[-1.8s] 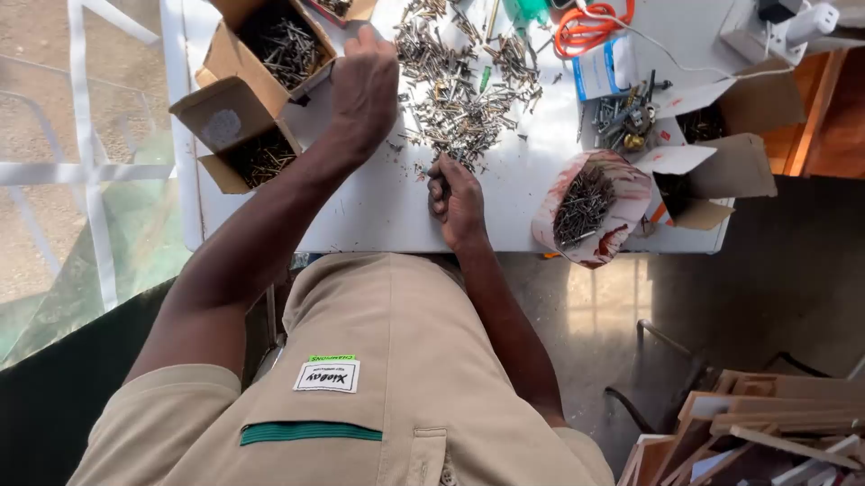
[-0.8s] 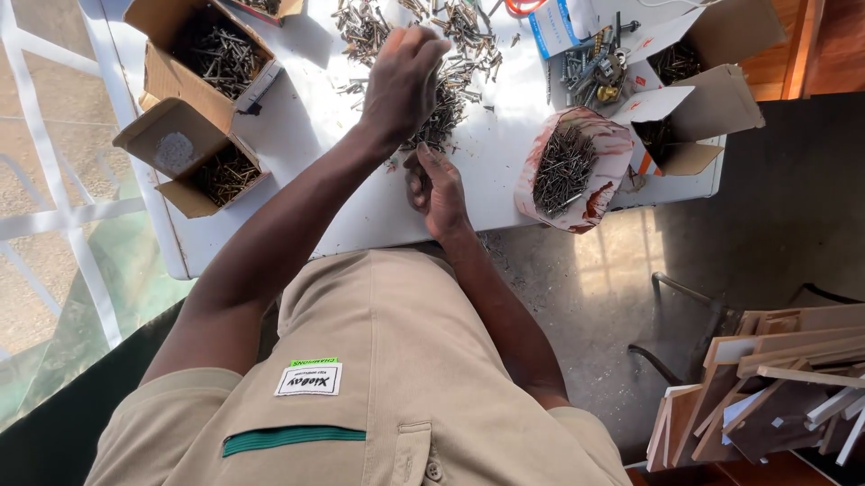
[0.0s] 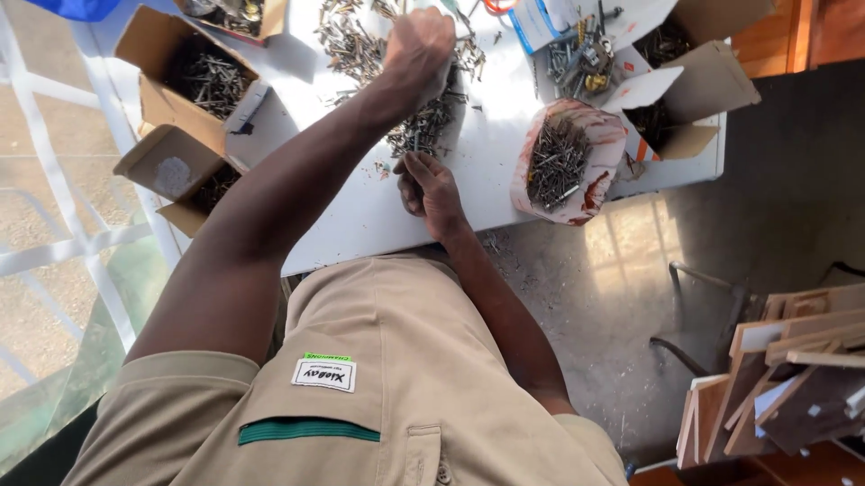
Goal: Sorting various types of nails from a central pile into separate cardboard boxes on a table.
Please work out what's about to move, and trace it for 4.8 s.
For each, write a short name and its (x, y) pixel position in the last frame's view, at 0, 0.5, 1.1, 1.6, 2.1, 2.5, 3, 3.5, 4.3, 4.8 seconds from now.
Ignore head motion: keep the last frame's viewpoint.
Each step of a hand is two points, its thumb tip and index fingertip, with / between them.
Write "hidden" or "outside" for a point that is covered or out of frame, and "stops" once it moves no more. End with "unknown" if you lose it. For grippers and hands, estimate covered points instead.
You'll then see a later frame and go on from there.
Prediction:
small handful of mixed nails and screws: hidden (406, 64) (374, 93) (374, 114) (357, 118) (381, 146) (387, 153) (381, 147) (384, 159) (375, 159)
left hand: (431, 48)/(427, 50) (407, 77)/(401, 71) (368, 106)/(382, 82) (365, 112)/(377, 99) (324, 100)/(358, 100) (357, 119)/(397, 106) (356, 124)/(399, 117) (357, 116)/(399, 114) (356, 122)/(405, 113) (348, 124)/(388, 116)
right hand: (406, 155)/(401, 172) (411, 152)/(402, 169) (409, 153)/(401, 167) (447, 132)/(394, 137) (462, 126)/(408, 121) (395, 155)/(353, 125) (391, 137)/(391, 138) (575, 60)/(571, 54) (392, 139)/(386, 137) (390, 129)/(389, 126)

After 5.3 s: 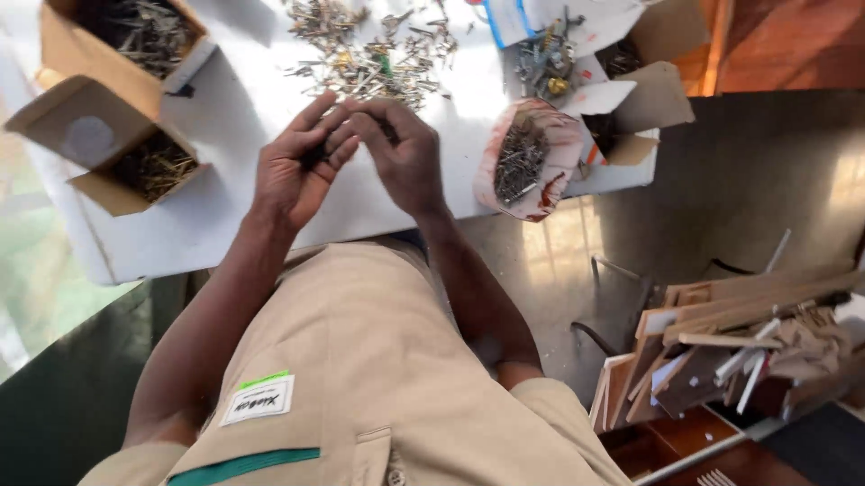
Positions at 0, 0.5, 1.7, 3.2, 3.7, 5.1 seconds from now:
small handful of mixed nails and screws: (318, 153) (311, 153) (291, 156) hidden hidden hidden
left hand: (324, 135)/(333, 97) (257, 111)/(325, 82) (193, 117)/(291, 82) unknown
right hand: (359, 119)/(354, 112) (355, 98)/(347, 93) (281, 158)/(278, 154) (431, 150)/(431, 146) (395, 99)/(398, 97) (373, 99)/(373, 84)

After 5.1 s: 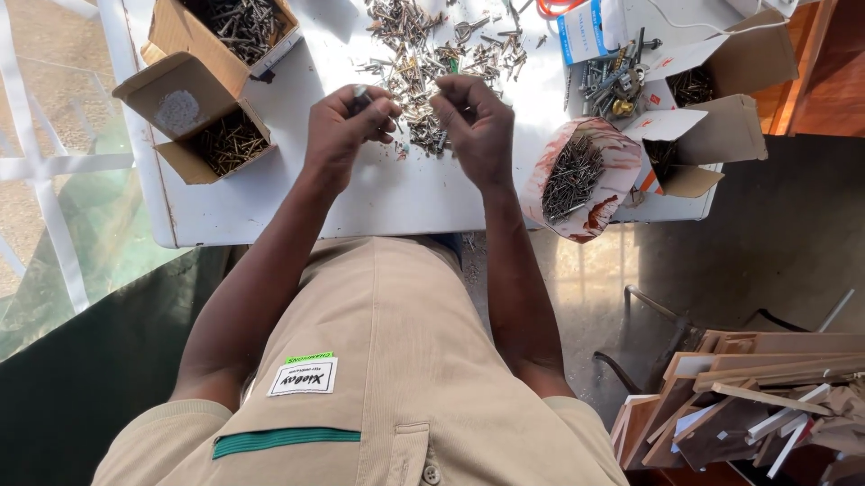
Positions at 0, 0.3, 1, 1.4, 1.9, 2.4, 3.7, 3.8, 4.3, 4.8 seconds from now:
bunch of long dark nails: (359, 101) (349, 119) (353, 120) (327, 125) (338, 132) (319, 122) (328, 130) (338, 135) (359, 132) (352, 132)
left hand: (390, 104)/(390, 102) (345, 103)/(352, 100) (340, 103)/(368, 102) (322, 106)/(341, 126) (320, 109)/(350, 114) (314, 110)/(329, 126) (318, 110)/(338, 128) (316, 109)/(345, 122) (333, 107)/(373, 108) (339, 112)/(354, 123)
right hand: (434, 101)/(436, 87) (418, 85)/(428, 93) (386, 108)/(392, 114) (384, 88)/(386, 68) (409, 99)/(406, 93) (380, 94)/(396, 82) (401, 104)/(412, 117) (409, 113)/(417, 117) (374, 137)/(376, 139) (579, 84)/(583, 82)

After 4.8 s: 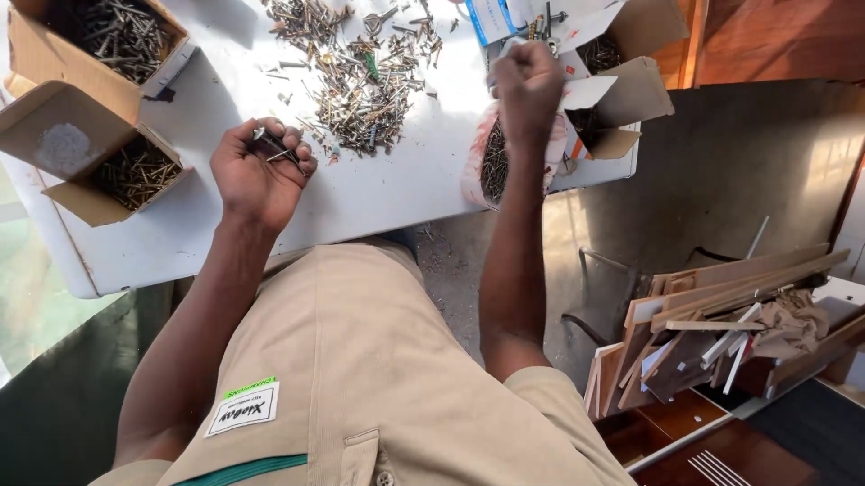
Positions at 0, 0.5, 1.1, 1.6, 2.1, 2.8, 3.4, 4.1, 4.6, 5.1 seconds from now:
bunch of long dark nails: (274, 146) (285, 151) (393, 161) (420, 167) (535, 155) hidden hidden hidden hidden hidden
few small nails: hidden hidden hidden hidden hidden hidden (301, 106) (301, 112) (315, 121) (332, 122)
left hand: (256, 126)/(275, 136) (261, 125)/(283, 135) (393, 150)/(407, 156) (388, 159)/(409, 153) (342, 139)/(341, 130) (329, 100)/(324, 102) (304, 109)/(302, 93) (309, 116)/(305, 106) (326, 123)/(317, 99) (341, 128)/(333, 103)
right hand: (497, 65)/(500, 63) (543, 42)/(547, 52) (392, 124)/(381, 148) (427, 129)/(417, 137) (533, 146)/(530, 148) (385, 131)/(390, 123) (354, 114)/(365, 112) (361, 112)/(353, 86) (386, 124)/(396, 97) (401, 123)/(406, 113)

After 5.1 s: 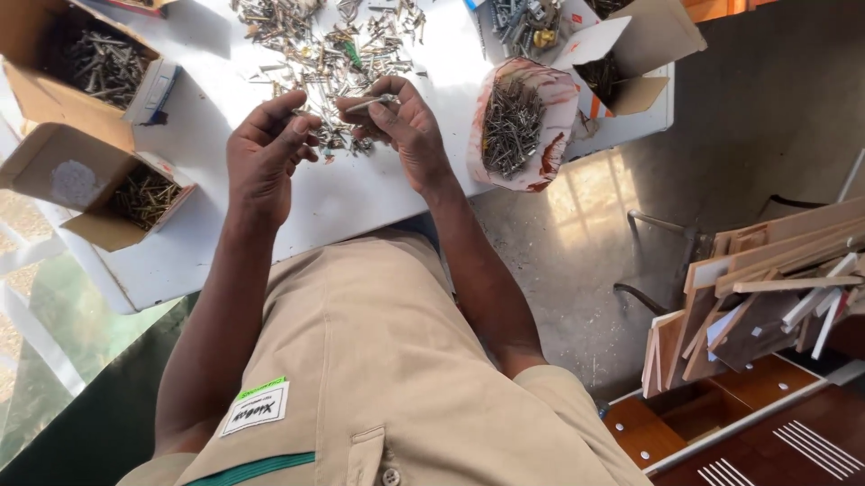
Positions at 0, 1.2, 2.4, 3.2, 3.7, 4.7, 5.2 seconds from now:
few small nails: (300, 117) (278, 115) (233, 142) (241, 143) stops
green plastic wall plug: (351, 55) (351, 55) (351, 55) (351, 55) (351, 55) (351, 55) (346, 83)
left hand: (308, 123)/(301, 98) (276, 115)/(273, 109) (252, 136)/(251, 132) stops
right hand: (368, 109)/(374, 96) (442, 55)/(440, 46) (355, 60)/(357, 59) (382, 58)/(376, 46) (405, 52)/(391, 59) (413, 59)/(404, 60) (375, 77)/(383, 90)

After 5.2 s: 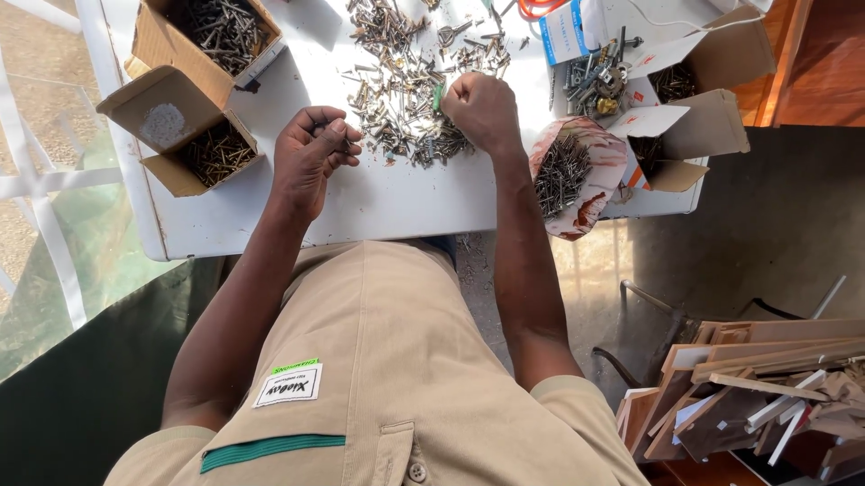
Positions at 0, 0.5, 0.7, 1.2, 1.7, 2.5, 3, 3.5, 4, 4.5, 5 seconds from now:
right hand: (454, 99)/(458, 112) (438, 81)/(447, 83) (441, 93)/(443, 93) (468, 89)/(469, 87) (406, 98)/(412, 91) (438, 79)/(435, 80) (401, 108)/(418, 116) (383, 100)/(394, 102) (391, 91)/(395, 96) (367, 94)/(379, 100) (372, 108)/(377, 108)

